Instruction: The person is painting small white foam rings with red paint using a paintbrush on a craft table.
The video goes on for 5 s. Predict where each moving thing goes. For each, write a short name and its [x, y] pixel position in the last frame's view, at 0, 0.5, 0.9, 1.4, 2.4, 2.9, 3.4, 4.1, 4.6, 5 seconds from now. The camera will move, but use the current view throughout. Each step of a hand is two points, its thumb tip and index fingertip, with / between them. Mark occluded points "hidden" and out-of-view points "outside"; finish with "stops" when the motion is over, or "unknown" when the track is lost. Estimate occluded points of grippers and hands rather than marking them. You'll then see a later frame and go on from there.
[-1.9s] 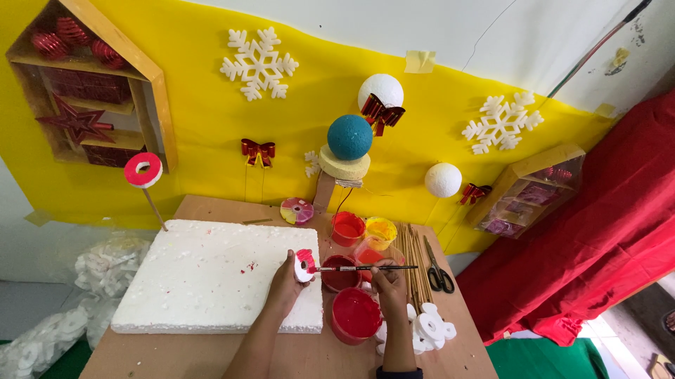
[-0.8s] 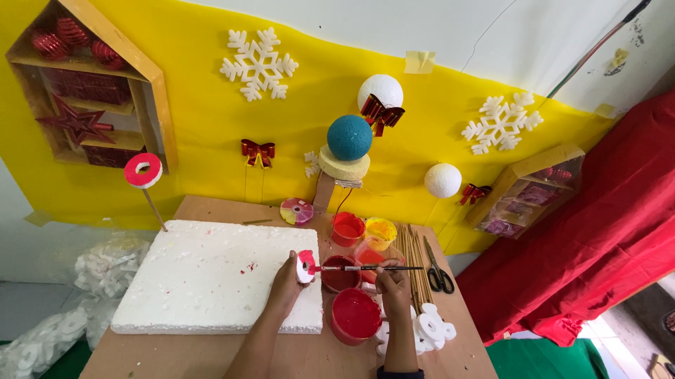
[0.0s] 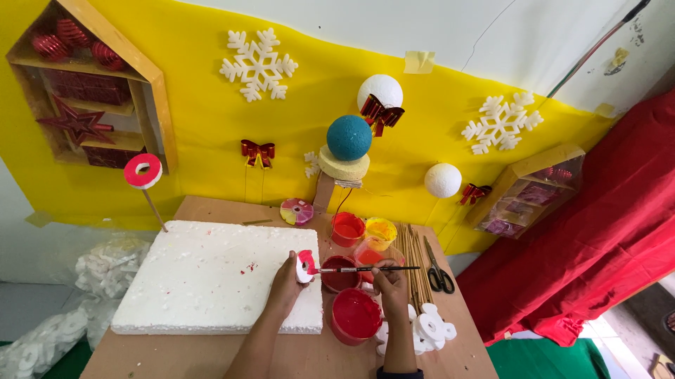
partly red-painted foam ring: [305, 266] [306, 266] [306, 266] [306, 266] [307, 265] [310, 262] [311, 264] [337, 285] stops
black-handled paintbrush: [365, 270] [373, 267] [365, 269] [373, 267] [366, 268] [376, 265] [369, 266] [388, 261] stops
left hand: [292, 251]/[309, 257] [292, 251]/[310, 257] [293, 252]/[311, 257] [293, 251]/[310, 257] [293, 251]/[310, 253] [302, 254]/[308, 242] [300, 258]/[312, 249] [313, 266]/[318, 258] [332, 288]/[337, 276] [334, 288]/[337, 277]
right hand: [372, 269]/[375, 268] [380, 266]/[382, 265] [372, 268]/[374, 268] [380, 267]/[382, 265] [374, 268]/[376, 267] [385, 264]/[388, 264] [385, 261]/[385, 263] [399, 260]/[399, 264] [404, 260]/[402, 263] [406, 261]/[403, 264]

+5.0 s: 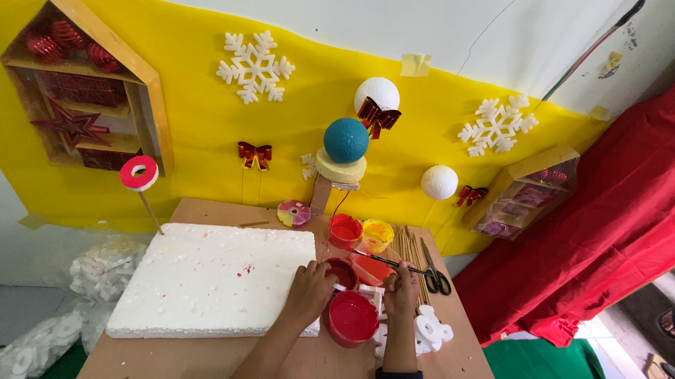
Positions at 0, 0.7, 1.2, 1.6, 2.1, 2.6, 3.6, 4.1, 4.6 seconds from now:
partly red-painted foam ring: [339, 285] [342, 269] [349, 277] [351, 279] [352, 277] [350, 281] [340, 290] [314, 268] [306, 264]
black-handled paintbrush: [389, 261] [395, 261] [396, 257] [373, 261] [370, 262] [371, 260] [360, 262] [386, 258] [393, 285]
left hand: [331, 289]/[335, 278] [332, 279]/[336, 267] [339, 289]/[341, 279] [342, 287]/[343, 281] [342, 287]/[343, 274] [322, 270]/[333, 261] [335, 275]/[343, 267] [303, 258]/[308, 245] [294, 255]/[298, 245]
right hand: [403, 261]/[401, 264] [409, 261]/[406, 262] [413, 264]/[406, 259] [372, 267]/[370, 262] [362, 272]/[368, 262] [361, 276]/[370, 264] [348, 283]/[359, 266] [389, 268]/[386, 258] [405, 276]/[402, 274]

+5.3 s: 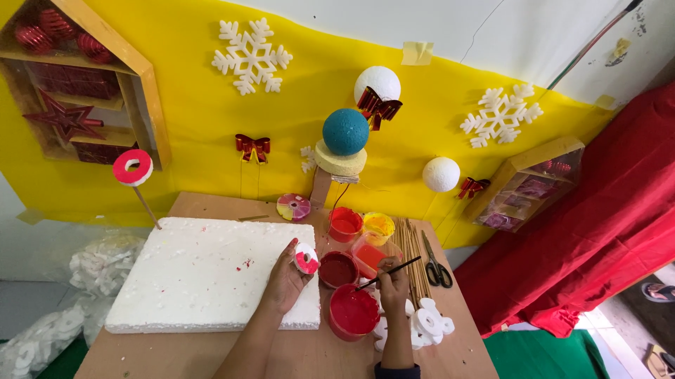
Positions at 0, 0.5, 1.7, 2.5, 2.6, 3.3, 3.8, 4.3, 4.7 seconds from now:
partly red-painted foam ring: [306, 258] [305, 258] [305, 258] [308, 261] [308, 261] [313, 266] [317, 269] stops
black-handled paintbrush: [384, 275] [390, 276] [388, 272] [389, 269] [383, 268] [371, 266] stops
left hand: [294, 251]/[297, 240] [292, 250]/[296, 240] [292, 250]/[297, 240] [296, 252]/[300, 240] [298, 253]/[301, 240] [305, 257]/[308, 243] [310, 258]/[313, 248] stops
right hand: [381, 271]/[378, 269] [386, 271]/[382, 269] [387, 261]/[384, 259] [401, 261]/[400, 261] [397, 259]/[396, 261] [384, 258]/[383, 263] stops

